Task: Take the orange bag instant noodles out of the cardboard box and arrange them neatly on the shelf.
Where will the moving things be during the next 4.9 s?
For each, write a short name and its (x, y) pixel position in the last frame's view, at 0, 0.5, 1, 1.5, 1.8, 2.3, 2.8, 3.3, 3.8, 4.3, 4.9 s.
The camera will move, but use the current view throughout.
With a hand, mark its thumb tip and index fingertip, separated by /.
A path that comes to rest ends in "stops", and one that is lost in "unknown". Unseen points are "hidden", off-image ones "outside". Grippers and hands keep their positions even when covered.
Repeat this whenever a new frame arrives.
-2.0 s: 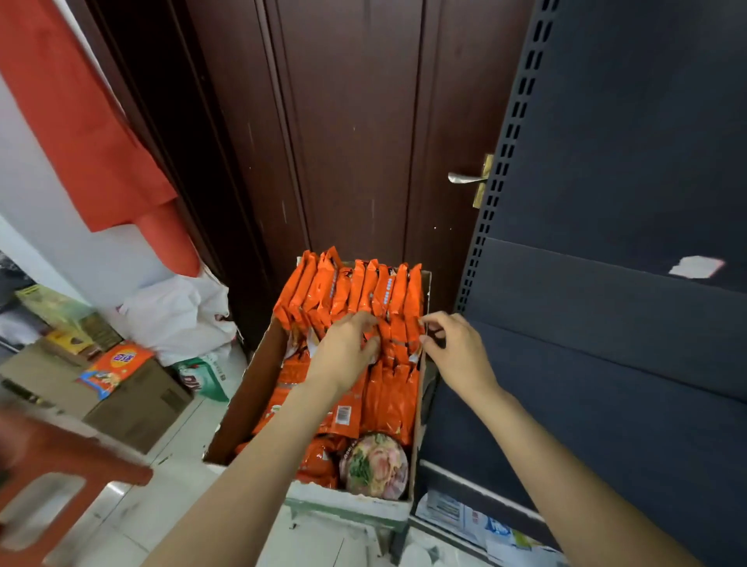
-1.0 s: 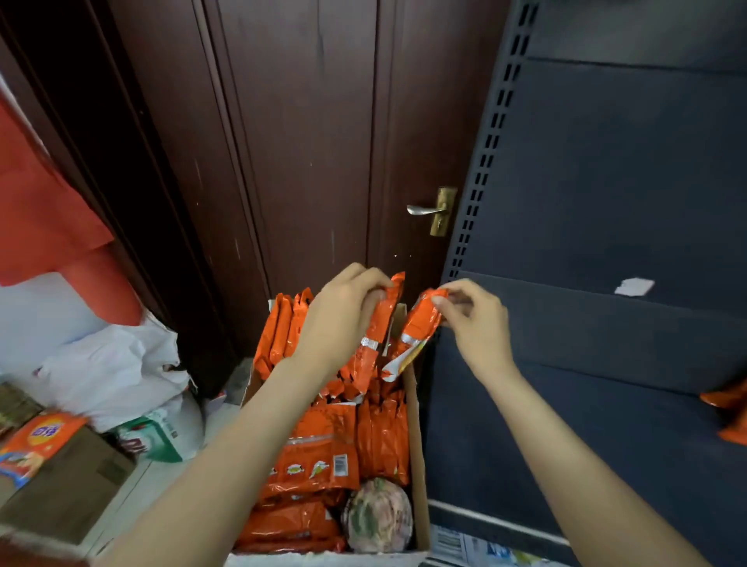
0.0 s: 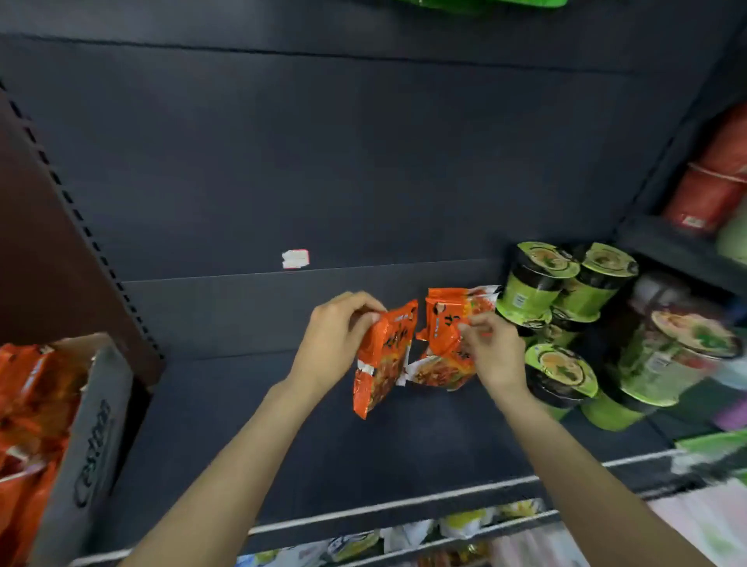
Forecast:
orange instant noodle packet: (447, 360) (479, 335) (480, 350) (489, 335) (483, 326) stops
orange instant noodle packet: (383, 357) (433, 354) (448, 359) (467, 354) (469, 360) (469, 364) (462, 352) stops
left hand: (373, 314)/(386, 316) (425, 311)/(434, 315) (432, 323)/(444, 326) (460, 319)/(470, 310) (455, 340)/(447, 314) (438, 337)/(428, 316) (234, 358)/(230, 352) outside outside outside outside
right hand: (461, 322)/(461, 323) (470, 338)/(470, 323) (481, 334)/(477, 312) (488, 342)/(493, 333) (489, 341)/(495, 313) (469, 333)/(469, 311) (290, 362)/(276, 354) outside outside outside outside

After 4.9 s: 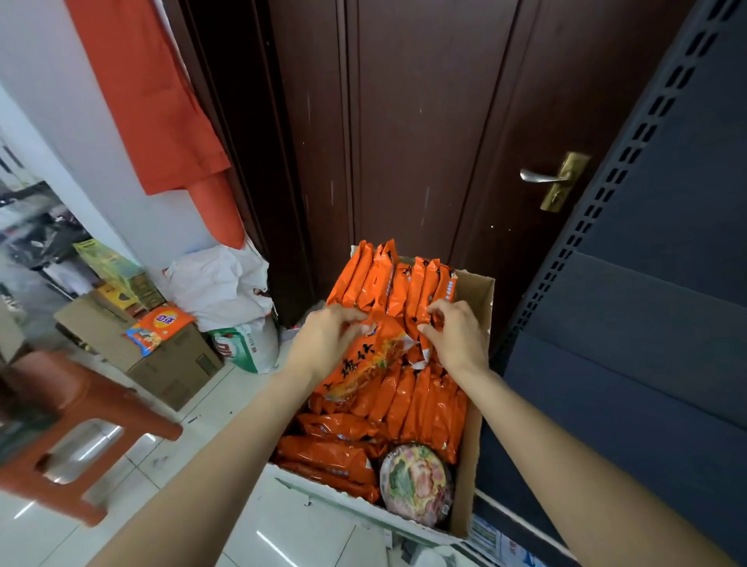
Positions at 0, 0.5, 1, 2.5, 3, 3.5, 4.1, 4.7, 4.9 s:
orange instant noodle packet: (364, 354) (365, 340) (533, 351) outside outside outside outside stops
orange instant noodle packet: (442, 298) (439, 341) (621, 382) outside outside outside outside stops
left hand: (369, 324)/(370, 318) (350, 298)/(359, 297) (522, 285)/(536, 289) outside outside outside outside (459, 377)/(459, 362) (400, 338)/(406, 323)
right hand: (422, 321)/(428, 308) (448, 305)/(444, 307) (728, 364)/(726, 381) outside outside outside outside (550, 411)/(536, 391) (486, 361)/(478, 348)

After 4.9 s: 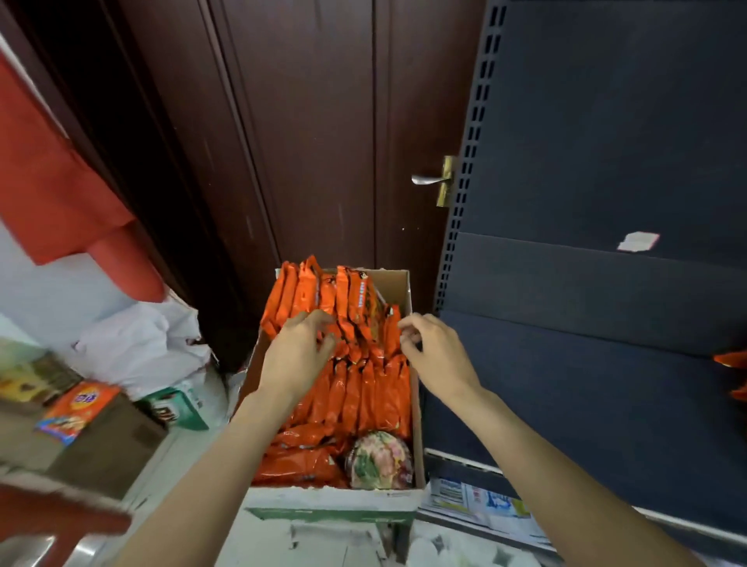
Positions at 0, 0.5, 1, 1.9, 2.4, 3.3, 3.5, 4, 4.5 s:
orange instant noodle packet: (360, 302) (360, 302) (369, 308) (501, 325) outside outside outside outside outside
orange instant noodle packet: (343, 302) (343, 302) (340, 301) (451, 319) outside outside outside outside outside
left hand: (330, 333)/(332, 319) (328, 324)/(331, 299) (337, 319)/(344, 293) (456, 252)/(459, 256) outside outside outside outside outside
right hand: (402, 332)/(395, 324) (354, 324)/(351, 305) (369, 305)/(368, 309) (517, 281)/(515, 292) outside outside outside outside outside

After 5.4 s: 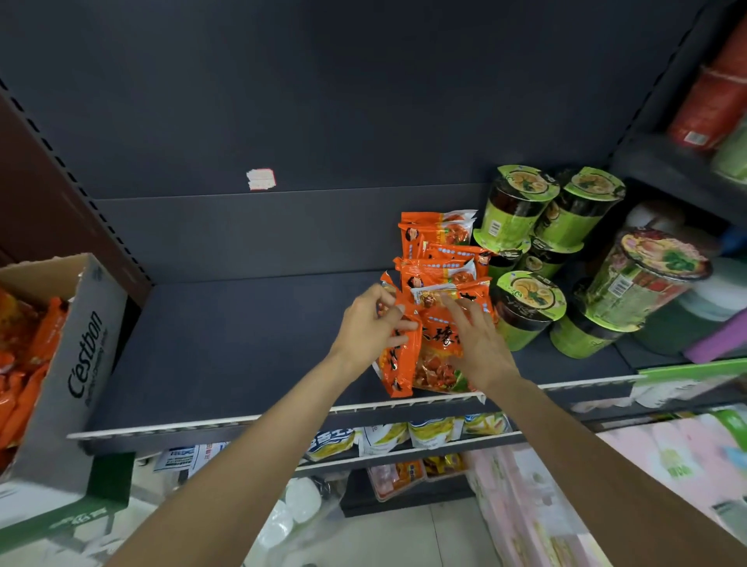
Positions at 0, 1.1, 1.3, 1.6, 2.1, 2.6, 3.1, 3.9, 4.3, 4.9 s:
orange instant noodle packet: (441, 345) (448, 315) stops
orange instant noodle packet: (399, 339) (433, 354) (435, 349) (451, 351) (446, 352) (466, 351) stops
orange instant noodle packet: hidden hidden hidden hidden hidden outside outside outside outside (138, 261)
orange instant noodle packet: hidden hidden hidden hidden hidden hidden outside outside outside (12, 269)
left hand: (399, 300)/(395, 308) (417, 352)/(400, 312) (420, 344)/(402, 313) (439, 358)/(419, 318) (420, 332)/(413, 307) (190, 353)/(185, 342) outside outside outside (40, 215)/(47, 211)
right hand: (448, 354)/(443, 288) (457, 380)/(471, 338) (465, 365)/(477, 321) (469, 372)/(486, 333) (460, 346)/(455, 317) (244, 356)/(231, 342) outside outside outside (127, 214)/(118, 214)

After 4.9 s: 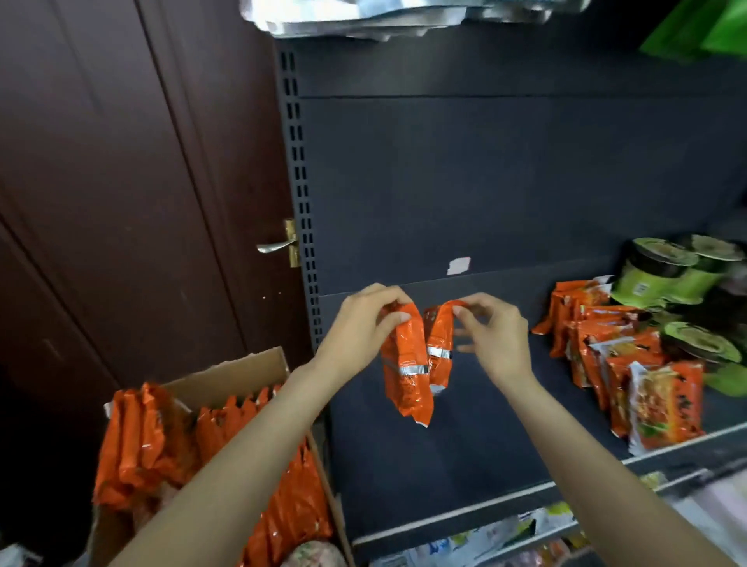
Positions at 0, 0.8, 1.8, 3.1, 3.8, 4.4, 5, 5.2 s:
orange instant noodle packet: (439, 346) (522, 318) (518, 306) stops
orange instant noodle packet: (407, 364) (525, 343) (533, 360) (530, 321) stops
orange instant noodle packet: (163, 435) (163, 435) (163, 435) (163, 435) (163, 435) (186, 430) (216, 390) (231, 366)
orange instant noodle packet: (131, 442) (131, 442) (131, 442) (131, 442) (131, 442) (131, 442) (153, 446) (150, 429)
left hand: (406, 314)/(413, 310) (507, 311)/(513, 311) (532, 323)/(539, 321) (466, 322)/(459, 315) (111, 461)/(107, 442) (129, 424)/(123, 400) (138, 393)/(139, 397) (137, 372)/(137, 377)
right hand: (458, 306)/(451, 307) (532, 317)/(524, 298) (525, 345)/(504, 320) (484, 325)/(472, 316) (186, 421)/(179, 400) (166, 419)/(171, 419) (202, 378)/(202, 379) (222, 355)/(219, 359)

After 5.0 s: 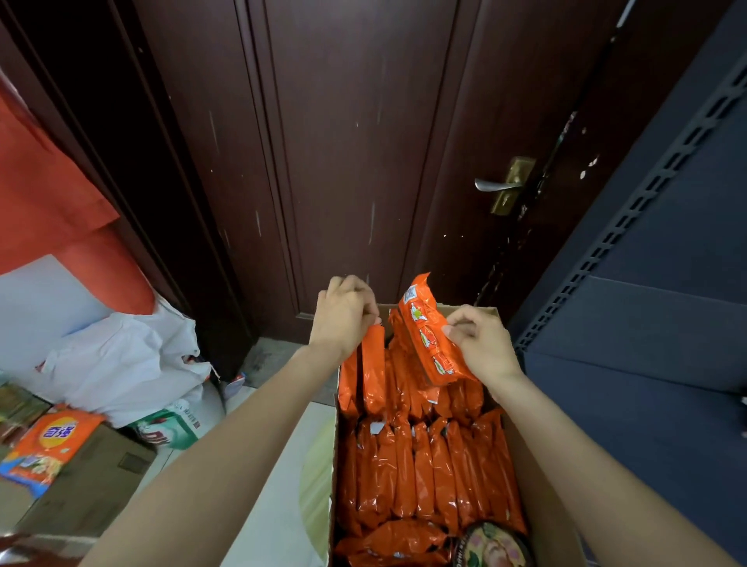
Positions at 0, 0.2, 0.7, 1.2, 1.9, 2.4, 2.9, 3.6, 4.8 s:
orange instant noodle packet: (432, 333) (460, 318) (638, 321) outside outside outside outside outside hidden
orange instant noodle packet: (373, 366) (390, 357) (554, 337) outside outside outside outside outside hidden
orange instant noodle packet: (349, 380) (349, 380) (349, 380) (349, 380) (349, 380) (349, 380) (349, 380) (349, 380) (390, 362)
left hand: (374, 312)/(374, 315) (397, 298)/(398, 303) (580, 275)/(591, 276) outside outside outside outside (438, 374)/(437, 359) (393, 348)/(389, 347)
right hand: (441, 323)/(441, 324) (478, 311)/(477, 315) (712, 324)/(716, 332) outside outside outside outside (515, 386)/(501, 369) (401, 374)/(392, 373)

